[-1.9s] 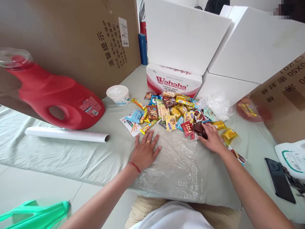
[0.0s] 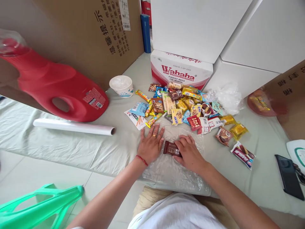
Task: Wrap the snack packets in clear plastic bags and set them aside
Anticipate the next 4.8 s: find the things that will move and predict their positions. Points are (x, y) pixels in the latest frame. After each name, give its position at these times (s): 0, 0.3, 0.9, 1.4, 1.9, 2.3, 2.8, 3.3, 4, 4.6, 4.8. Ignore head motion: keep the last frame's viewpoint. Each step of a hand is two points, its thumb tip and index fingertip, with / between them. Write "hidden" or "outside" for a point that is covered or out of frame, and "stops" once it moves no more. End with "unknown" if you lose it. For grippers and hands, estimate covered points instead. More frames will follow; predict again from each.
dark brown snack packet: hidden hidden (191, 123) (172, 148) (176, 149) (176, 149) (176, 149) (176, 149) (179, 150) (175, 147) (174, 147)
clear plastic wrap sheet: (176, 163) (176, 163) (176, 163) (176, 163) (176, 163) (176, 163) (178, 152) (174, 145) (179, 144) (177, 147) (175, 149)
left hand: (163, 139)/(165, 128) (163, 138)/(164, 128) (163, 138)/(164, 128) (163, 138)/(165, 128) (158, 137)/(159, 126) (151, 179)/(157, 164) (147, 166)/(150, 168) (142, 136)/(140, 132) (175, 149)/(178, 145) (169, 153)/(172, 158) (148, 144)/(152, 144)
right hand: (175, 157)/(173, 144) (184, 114)/(181, 109) (190, 123)/(187, 116) (170, 155)/(172, 141) (191, 155)/(188, 150) (198, 189)/(194, 182) (203, 164)/(199, 167) (200, 143)/(198, 143) (182, 127)/(182, 128) (179, 161)/(171, 157) (177, 160)/(170, 158)

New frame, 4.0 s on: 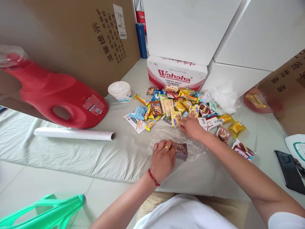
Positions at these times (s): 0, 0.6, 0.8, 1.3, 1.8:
dark brown snack packet: (179, 151) (175, 148) (174, 148) (172, 150) (177, 148)
clear plastic wrap sheet: (179, 145) (177, 149) (175, 150) (175, 151) (181, 149)
left hand: (175, 150)/(178, 146) (169, 155)/(172, 160) (147, 146)/(152, 146) (160, 148)/(156, 148) (167, 148)/(173, 150)
right hand: (181, 128)/(181, 129) (180, 162)/(171, 159) (177, 161)/(171, 160) (175, 166)/(168, 159) (174, 167)/(166, 157)

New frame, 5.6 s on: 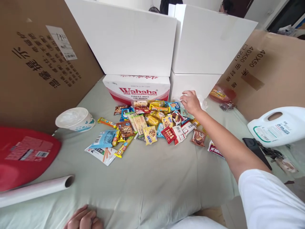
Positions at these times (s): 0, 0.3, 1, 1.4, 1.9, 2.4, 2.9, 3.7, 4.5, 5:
clear plastic wrap sheet: hidden (183, 119) (157, 155) (154, 149) (158, 158) (155, 159) (154, 162) (152, 154) (157, 154) (165, 151)
right hand: (182, 100)/(179, 100) (185, 118)/(185, 120) (167, 145)/(169, 146) (158, 148)/(162, 147) (170, 145)/(174, 145) (158, 154)/(162, 154) (158, 153)/(161, 151) (163, 149)/(166, 150) (173, 150)/(175, 149) (190, 152)/(191, 154)

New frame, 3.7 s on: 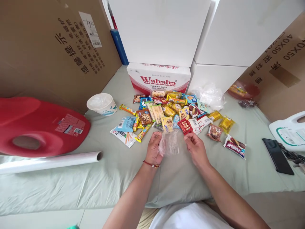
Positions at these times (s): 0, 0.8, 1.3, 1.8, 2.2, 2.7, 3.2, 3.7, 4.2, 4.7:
clear plastic wrap sheet: (170, 142) (175, 142) (183, 140) (176, 144) (173, 143) (172, 145) (177, 160) (176, 162) (184, 164) (174, 166)
left hand: (163, 135)/(159, 137) (161, 135)/(158, 138) (164, 147)/(160, 146) (167, 147)/(164, 148) (171, 150)/(167, 149) (152, 144)/(154, 148) (154, 154)/(151, 156) (181, 145)/(178, 145) (159, 150)/(157, 156) (159, 150)/(158, 156)
right hand: (182, 138)/(183, 140) (192, 140)/(193, 140) (209, 145)/(210, 147) (202, 145)/(202, 145) (181, 153)/(181, 141) (190, 142)/(190, 142) (208, 149)/(207, 146) (204, 161)/(204, 168) (213, 151)/(215, 156) (190, 172)/(183, 157)

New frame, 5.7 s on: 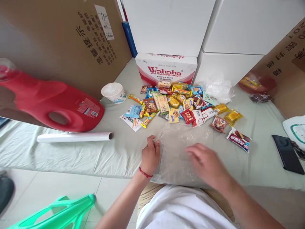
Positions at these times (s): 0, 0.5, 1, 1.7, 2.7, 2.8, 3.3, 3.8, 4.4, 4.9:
clear plastic wrap sheet: (180, 155) (182, 157) (174, 156) stops
orange-brown snack packet: (150, 106) (150, 106) (150, 106) (150, 106) (148, 102) (145, 105) (170, 139) (176, 142) (162, 148) (162, 148)
pale yellow snack packet: (174, 115) (174, 115) (174, 115) (174, 115) (174, 115) (174, 115) (174, 115) (174, 115) (173, 116) (188, 115)
left hand: (156, 142)/(155, 139) (162, 141)/(168, 138) (166, 139)/(164, 129) (161, 136)/(160, 127) stops
right hand: (190, 153)/(184, 149) (157, 166)/(153, 153) (206, 152)/(207, 143) (194, 117)/(193, 116) (149, 108)/(154, 102) (144, 108)/(148, 100) (177, 132)/(175, 131) (180, 147)/(179, 137) (171, 123)/(177, 117) (188, 118)/(185, 112)

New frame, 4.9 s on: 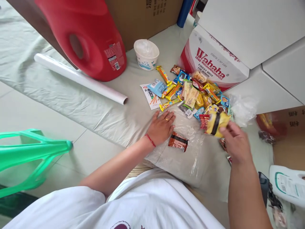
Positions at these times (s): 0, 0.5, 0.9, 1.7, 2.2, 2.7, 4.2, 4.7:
clear plastic wrap sheet: (179, 146) (179, 146) (179, 146) (179, 146) (174, 143) (168, 139) (171, 131) (178, 133)
pale yellow snack packet: (217, 123) (179, 137) (176, 141) (180, 138) (180, 138) (180, 138) (179, 135) (181, 136)
right hand: (217, 126)/(214, 119) (180, 143)/(183, 131) (177, 148)/(177, 134) (184, 174)/(188, 161) (195, 156)/(191, 154) (191, 139)/(186, 135) (188, 134)/(186, 139) (203, 136)/(201, 137)

